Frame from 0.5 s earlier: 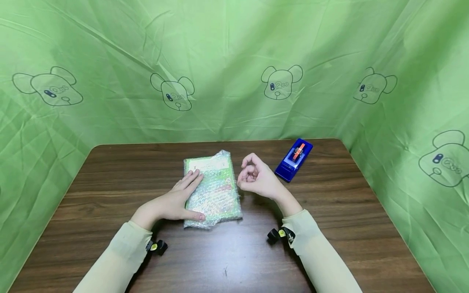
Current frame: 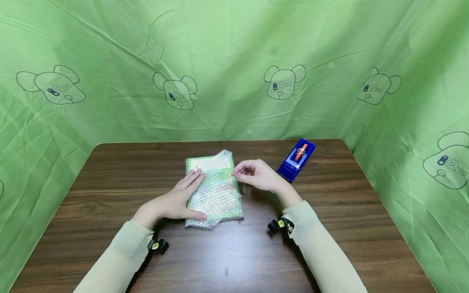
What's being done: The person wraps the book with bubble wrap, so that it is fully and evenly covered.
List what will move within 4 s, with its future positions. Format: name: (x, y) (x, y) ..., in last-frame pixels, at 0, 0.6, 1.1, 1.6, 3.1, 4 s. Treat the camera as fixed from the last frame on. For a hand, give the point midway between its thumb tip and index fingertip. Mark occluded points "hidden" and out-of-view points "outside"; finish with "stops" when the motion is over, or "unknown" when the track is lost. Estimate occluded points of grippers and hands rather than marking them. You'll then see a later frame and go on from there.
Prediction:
small piece of clear tape: (232, 173) (226, 170) (226, 169) (220, 173) (223, 175) (224, 174)
right hand: (233, 177) (227, 173) (228, 170) (221, 177) (226, 176) (230, 172)

